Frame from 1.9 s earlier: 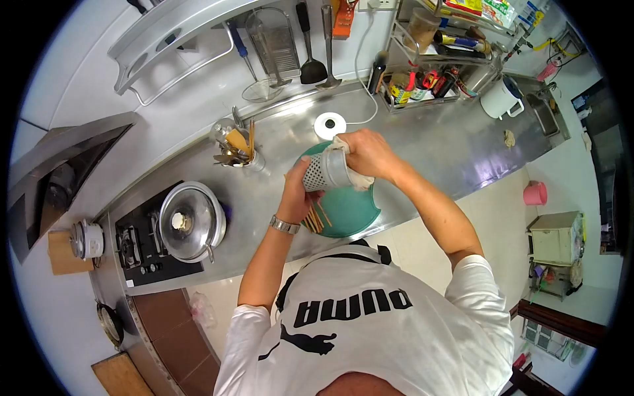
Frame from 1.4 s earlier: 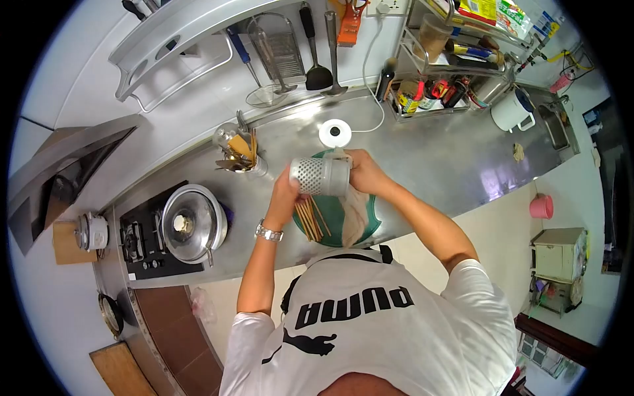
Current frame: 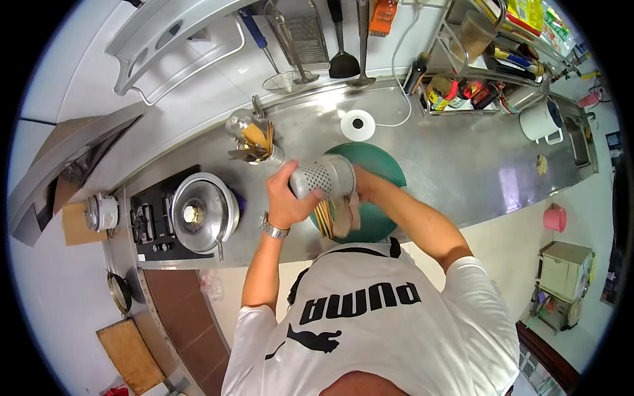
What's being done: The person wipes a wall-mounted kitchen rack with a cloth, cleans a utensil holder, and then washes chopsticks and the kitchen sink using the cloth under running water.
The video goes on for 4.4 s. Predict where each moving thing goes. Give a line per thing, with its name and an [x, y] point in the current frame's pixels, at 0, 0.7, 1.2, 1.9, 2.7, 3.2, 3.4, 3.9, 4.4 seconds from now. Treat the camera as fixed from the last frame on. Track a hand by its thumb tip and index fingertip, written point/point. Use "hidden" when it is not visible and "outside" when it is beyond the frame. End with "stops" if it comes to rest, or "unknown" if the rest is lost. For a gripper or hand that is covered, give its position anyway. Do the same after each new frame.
gray perforated utensil holder: [323, 179] [312, 176] [286, 174] [296, 167] [298, 165] [309, 169] [311, 166] [323, 185] [322, 184]
beige cloth with red print: [345, 214] [338, 169] [366, 167] [325, 122] [324, 151] [331, 159] [337, 159] [338, 195] [343, 192]
left hand: [317, 185]/[294, 160] [292, 163]/[305, 170] [263, 166]/[283, 158] [277, 160]/[303, 152] [279, 160]/[301, 153] [282, 162]/[301, 164] [285, 159]/[304, 160] [301, 171]/[313, 178] [304, 176]/[318, 185]
right hand: [327, 179]/[321, 171] [333, 171]/[324, 161] [372, 154]/[364, 151] [379, 98]/[335, 83] [378, 166]/[384, 160] [356, 182]/[335, 156] [356, 175]/[348, 147] [358, 201]/[338, 193] [366, 201]/[347, 194]

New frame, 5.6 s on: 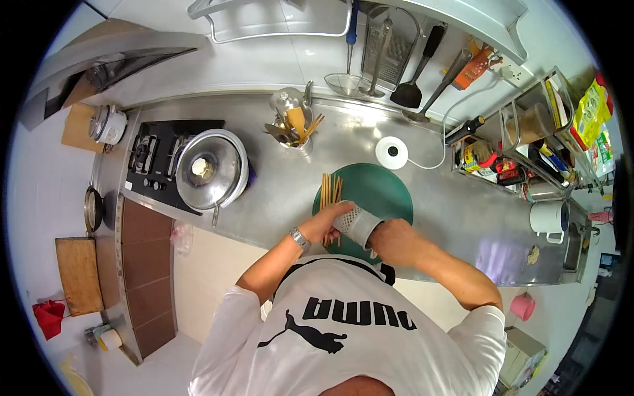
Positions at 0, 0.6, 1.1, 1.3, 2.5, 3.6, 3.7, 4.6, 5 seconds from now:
gray perforated utensil holder: [357, 225] [358, 218] [362, 225] [361, 228] [370, 217] [366, 223] [366, 228] [371, 234] [368, 228]
beige cloth with red print: [373, 250] [374, 253] [374, 255] [375, 258] [377, 249] [373, 254] [376, 258] [379, 262] [379, 265]
left hand: [350, 204]/[353, 216] [348, 197]/[351, 209] [356, 218]/[346, 199] [355, 224]/[347, 196] [360, 203]/[356, 204] [358, 209]/[353, 202] [359, 217]/[356, 201] [364, 233]/[367, 207] [364, 209]/[360, 216]
right hand: [381, 246]/[379, 243] [372, 235]/[372, 229] [369, 248]/[359, 238] [368, 235]/[362, 225] [377, 233]/[376, 229] [369, 230]/[365, 221] [374, 226]/[367, 221] [366, 234]/[357, 230] [375, 245]/[368, 236]

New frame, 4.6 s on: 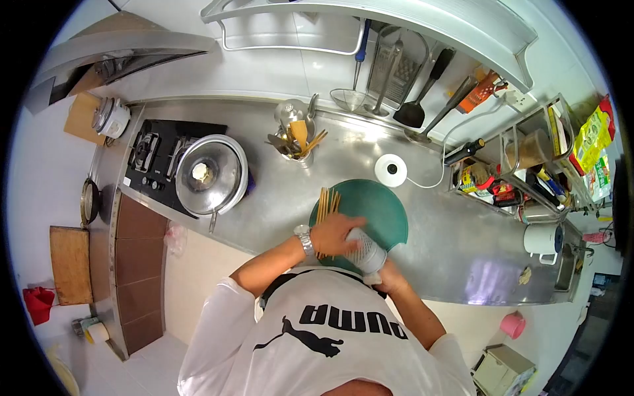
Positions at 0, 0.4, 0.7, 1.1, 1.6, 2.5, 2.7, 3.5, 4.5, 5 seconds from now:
gray perforated utensil holder: [366, 251] [363, 245] [367, 258] [366, 244] [366, 254] [368, 235] [365, 233] [341, 211] [290, 211] [295, 195]
beige cloth with red print: [372, 278] [372, 282] [372, 286] [372, 286] [373, 284] [368, 269] [368, 263] [369, 236] [389, 227] [381, 227]
left hand: [360, 251]/[364, 225] [361, 227]/[356, 233] [361, 249]/[361, 225] [366, 227]/[354, 223] [364, 248]/[364, 223] [362, 228]/[358, 207] [366, 212]/[358, 219] [327, 190]/[336, 188] [276, 180]/[315, 184] [271, 184]/[302, 183]
right hand: [361, 251]/[352, 246] [369, 262]/[363, 252] [357, 266]/[351, 249] [374, 260]/[368, 251] [362, 257]/[356, 242] [368, 247]/[364, 235] [374, 250]/[368, 242] [394, 237]/[387, 223] [403, 235]/[400, 222] [393, 234]/[397, 221]

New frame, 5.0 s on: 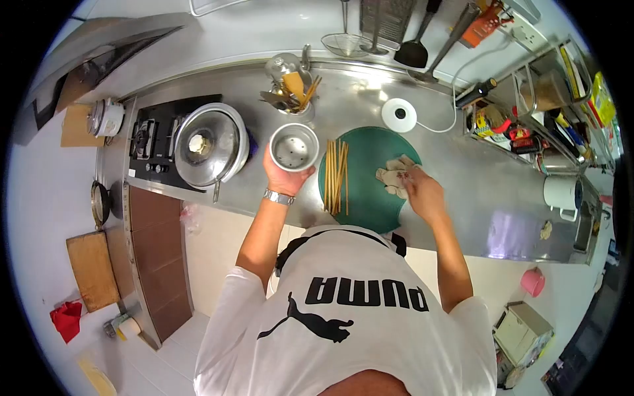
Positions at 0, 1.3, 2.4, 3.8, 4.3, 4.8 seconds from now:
gray perforated utensil holder: [294, 148] [276, 189] [321, 179] [348, 177] [381, 212] [453, 215]
bunch of wooden chopsticks: [336, 177] [331, 169] [418, 178] [405, 252] [412, 246] [480, 221]
left hand: [267, 140]/[300, 135] [256, 176]/[272, 183] [302, 167]/[323, 179] [341, 162]/[340, 180] [374, 195]/[381, 217] [412, 210]/[397, 207]
right hand: [407, 181]/[411, 167] [343, 190]/[351, 179] [405, 167]/[400, 153] [401, 242]/[400, 239] [402, 232]/[397, 234] [457, 225]/[459, 220]

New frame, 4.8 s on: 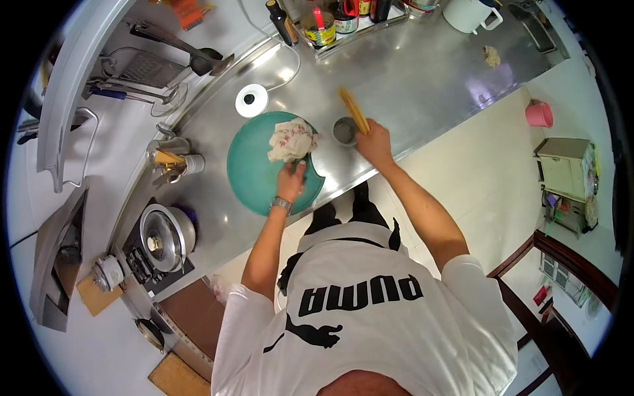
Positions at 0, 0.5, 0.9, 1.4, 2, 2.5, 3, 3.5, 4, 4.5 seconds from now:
gray perforated utensil holder: [346, 131] [347, 121] [347, 122] [415, 125] [542, 178] [571, 159] [584, 134] [589, 115] [569, 68] [546, 43]
beige cloth with red print: [292, 140] [296, 135] [294, 142] [343, 151] [532, 161] [561, 134] [574, 122] [587, 122] [573, 86] [556, 60]
bunch of wooden chopsticks: [356, 114] [357, 103] [360, 106] [438, 149] [547, 196] [573, 168] [586, 146] [590, 119] [583, 85] [568, 55]
left hand: [305, 162]/[301, 169] [300, 152]/[286, 146] [281, 146]/[287, 149] [321, 143]/[328, 143] [536, 158]/[525, 157] [565, 134]/[560, 135] [577, 116]/[571, 117] [592, 121]/[582, 115] [570, 73]/[569, 77] [549, 48]/[547, 48]
right hand: [358, 134]/[358, 129] [358, 118]/[364, 118] [357, 123]/[359, 125] [426, 145]/[423, 140] [542, 193]/[541, 192] [569, 168]/[569, 169] [582, 144]/[583, 147] [590, 125]/[590, 120] [584, 87]/[581, 88] [569, 58]/[567, 59]

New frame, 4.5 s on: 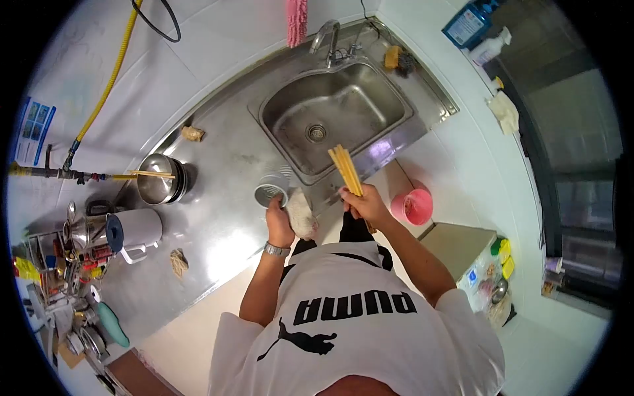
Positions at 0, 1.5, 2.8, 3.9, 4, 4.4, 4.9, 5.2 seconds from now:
gray perforated utensil holder: [271, 190] [244, 167] [240, 155] stops
beige cloth with red print: [301, 214] [275, 185] [320, 134] [313, 118] [313, 118] [314, 118] [324, 135] [330, 129]
bunch of wooden chopsticks: [351, 181] [366, 113] [356, 49] [352, 51] [351, 51] [353, 51] [362, 66] [309, 73]
chrome faucet handle: [354, 50] [354, 50] [354, 50] [357, 44] [358, 44] [357, 42] [353, 38] [353, 38]
left hand: [281, 198]/[288, 190] [244, 173]/[255, 173] [298, 126]/[302, 123] [300, 111]/[304, 107] [301, 111]/[305, 107] [302, 111]/[305, 106] [323, 117]/[316, 124] [333, 108]/[324, 113]
right hand: [347, 192]/[344, 194] [359, 118]/[358, 121] [355, 57]/[359, 58] [348, 55]/[347, 54] [349, 55]/[348, 54] [349, 55]/[347, 53] [355, 69]/[355, 72] [304, 77]/[304, 83]

